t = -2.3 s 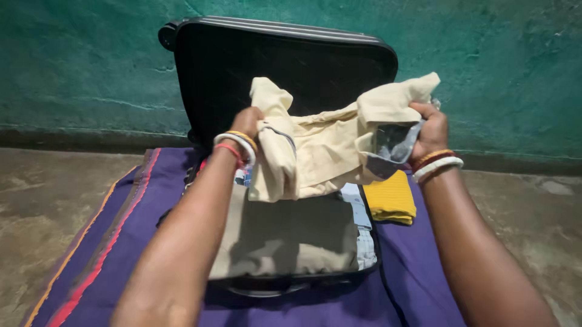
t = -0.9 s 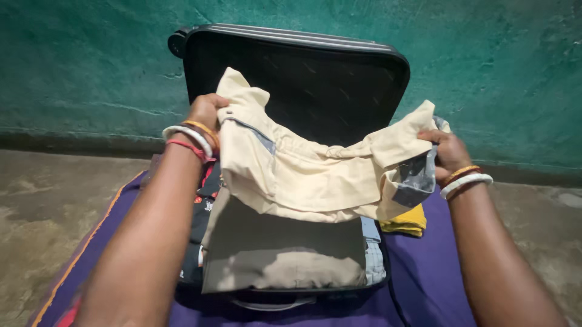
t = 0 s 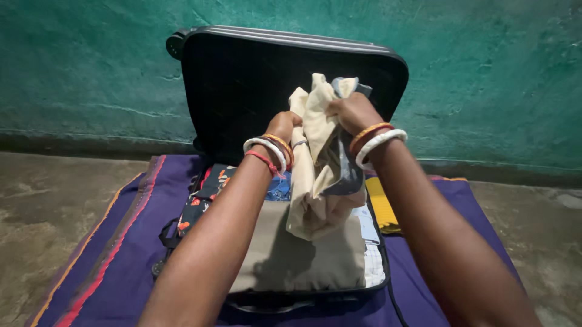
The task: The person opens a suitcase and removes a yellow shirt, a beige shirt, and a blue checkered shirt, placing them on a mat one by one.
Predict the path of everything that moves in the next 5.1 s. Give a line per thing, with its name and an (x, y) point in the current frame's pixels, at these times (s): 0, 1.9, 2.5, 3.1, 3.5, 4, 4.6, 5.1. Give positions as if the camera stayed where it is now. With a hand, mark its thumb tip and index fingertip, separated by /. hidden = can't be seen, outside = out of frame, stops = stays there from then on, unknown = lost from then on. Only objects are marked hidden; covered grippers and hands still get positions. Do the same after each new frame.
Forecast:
cream shirt with grey-blue collar: (320, 163) (315, 160) (314, 162) (311, 163) (326, 160) (341, 143) (288, 126) (295, 132)
left hand: (300, 116)/(308, 122) (260, 135)/(294, 131) (245, 131)/(284, 131) (248, 138)/(277, 135) (255, 139)/(281, 137) (265, 144)/(287, 149) (280, 142)/(302, 140) (286, 135)/(306, 131)
right hand: (328, 107)/(327, 110) (365, 148)/(339, 157) (392, 134)/(365, 139) (387, 148)/(361, 146) (384, 144)/(372, 136) (375, 108)/(363, 99) (304, 92)/(291, 78) (315, 98)/(304, 84)

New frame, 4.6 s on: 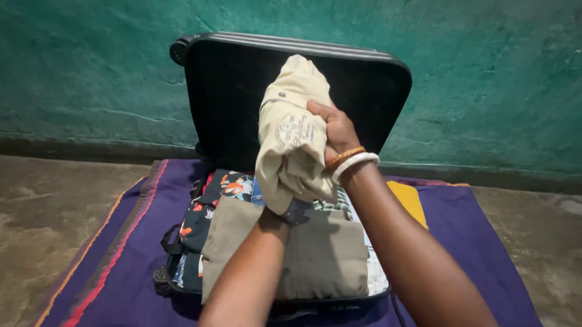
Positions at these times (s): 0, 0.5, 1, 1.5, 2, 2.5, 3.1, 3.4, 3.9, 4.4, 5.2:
cream shirt with grey-blue collar: (293, 134) (300, 140) (282, 146) (298, 155) (300, 158) (321, 167) (326, 142) (317, 132) (334, 144) (311, 147) (314, 148)
left hand: (285, 149)/(307, 147) (291, 143)/(310, 138) (285, 148)/(302, 142) (292, 148)/(309, 144) (295, 151)/(313, 149) (300, 156)/(312, 158) (301, 124)/(312, 134) (309, 130)/(314, 131) (293, 127)/(316, 126) (282, 137)/(301, 132) (271, 145)/(288, 136)
right hand: (310, 101)/(297, 86) (321, 108)/(310, 93) (298, 119)/(303, 96) (326, 145)/(331, 134) (327, 156)/(310, 155) (342, 162)/(329, 162) (336, 163)/(349, 144) (333, 177)/(332, 136) (316, 178)/(312, 162) (314, 154)/(335, 128) (308, 179)/(304, 158)

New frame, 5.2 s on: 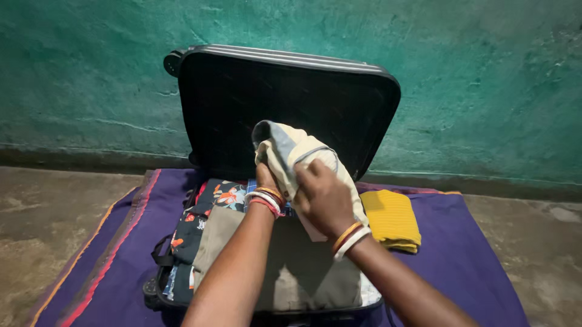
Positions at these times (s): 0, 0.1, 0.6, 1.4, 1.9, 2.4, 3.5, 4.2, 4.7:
cream shirt with grey-blue collar: (307, 159) (314, 164) (293, 165) (317, 179) (321, 177) (332, 188) (377, 196) (428, 258) (419, 272)
left hand: (264, 155)/(282, 146) (264, 156)/(282, 148) (253, 149)/(272, 148) (273, 133)/(295, 131) (301, 147)/(310, 147) (307, 155)/(321, 158) (363, 193)/(358, 177) (411, 251)/(394, 225) (412, 284)/(377, 261)
right hand: (301, 190)/(296, 169) (290, 199)/(290, 177) (311, 161)/(310, 157) (322, 158)/(318, 150) (333, 154)/(331, 148) (349, 132)/(347, 129) (392, 177)/(386, 166) (441, 251)/(443, 221) (432, 279)/(436, 254)

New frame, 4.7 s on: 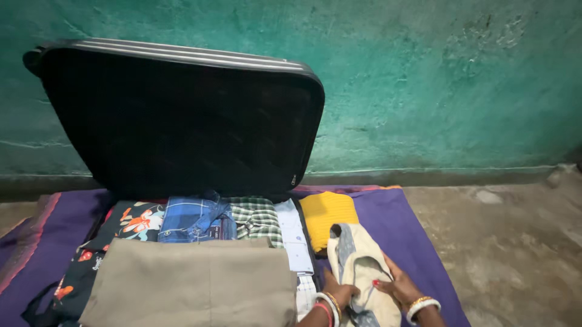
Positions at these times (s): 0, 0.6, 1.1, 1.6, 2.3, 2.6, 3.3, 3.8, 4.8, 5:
cream shirt with grey-blue collar: (362, 277) (352, 287) (350, 280) (350, 280) (355, 293) (362, 298) stops
left hand: (356, 291)/(321, 269) (349, 309)/(319, 285) (348, 294)/(345, 267) (345, 293)/(338, 269) (350, 292)/(339, 266) (351, 277)/(343, 259) (338, 284)/(329, 255) (343, 282)/(332, 251) (345, 284)/(336, 251) (347, 284)/(340, 247)
right hand: (375, 284)/(377, 255) (365, 294)/(367, 274) (356, 282)/(357, 259) (355, 287)/(358, 262) (360, 294)/(367, 268) (369, 286)/(376, 268) (368, 301)/(371, 291) (364, 280)/(367, 261) (361, 260)/(358, 265) (355, 261)/(354, 265)

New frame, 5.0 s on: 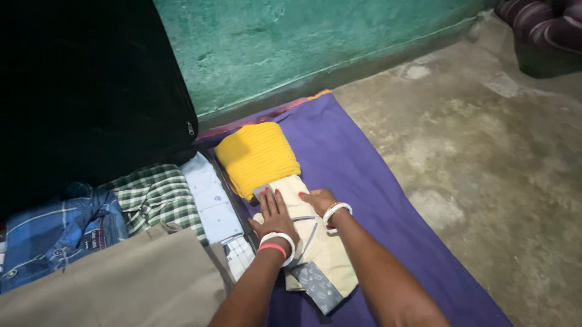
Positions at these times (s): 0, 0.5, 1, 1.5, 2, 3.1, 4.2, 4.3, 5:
cream shirt with grey-blue collar: (307, 238) (302, 237) (297, 236) (301, 238) (287, 247) outside stops
folded khaki trousers: (123, 283) (123, 283) (123, 283) (123, 283) (123, 283) (123, 283) (123, 283) (123, 283) (123, 320)
left hand: (290, 228)/(273, 191) (291, 229)/(276, 195) (284, 226)/(274, 195) (288, 228)/(278, 199) (295, 226)/(278, 203) (165, 249)/(160, 219) (98, 294)/(91, 271) (92, 297)/(85, 272) outside/(41, 300)
right hand: (301, 194)/(302, 198) (306, 191)/(307, 190) (307, 196)/(309, 193) (321, 224)/(321, 213) (307, 219)/(312, 196) (193, 257)/(196, 222) (128, 291)/(118, 253) (128, 291)/(120, 254) (111, 312)/(114, 269)

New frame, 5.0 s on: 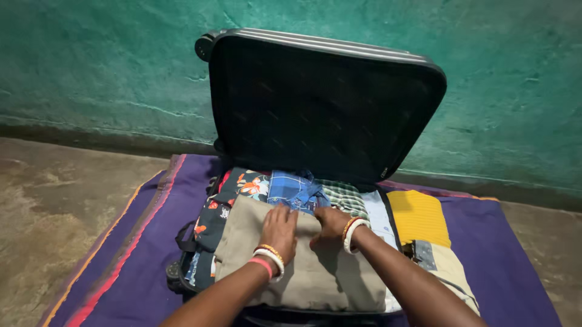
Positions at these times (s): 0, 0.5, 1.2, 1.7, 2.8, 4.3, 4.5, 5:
folded khaki trousers: (300, 256) (301, 259) (307, 235) (295, 211) (289, 204) (301, 204) (299, 207) (298, 199)
left hand: (293, 237)/(295, 212) (285, 247)/(291, 230) (302, 265)/(300, 265) (279, 205)/(286, 210) (288, 179)/(299, 176) (256, 132)/(276, 130) (266, 134)/(283, 133) (278, 144)/(290, 145)
right hand: (312, 244)/(318, 221) (311, 247)/(315, 227) (320, 226)/(318, 207) (299, 213)/(302, 195) (294, 179)/(299, 165) (372, 189)/(374, 168) (362, 192)/(350, 167) (308, 205)/(315, 181)

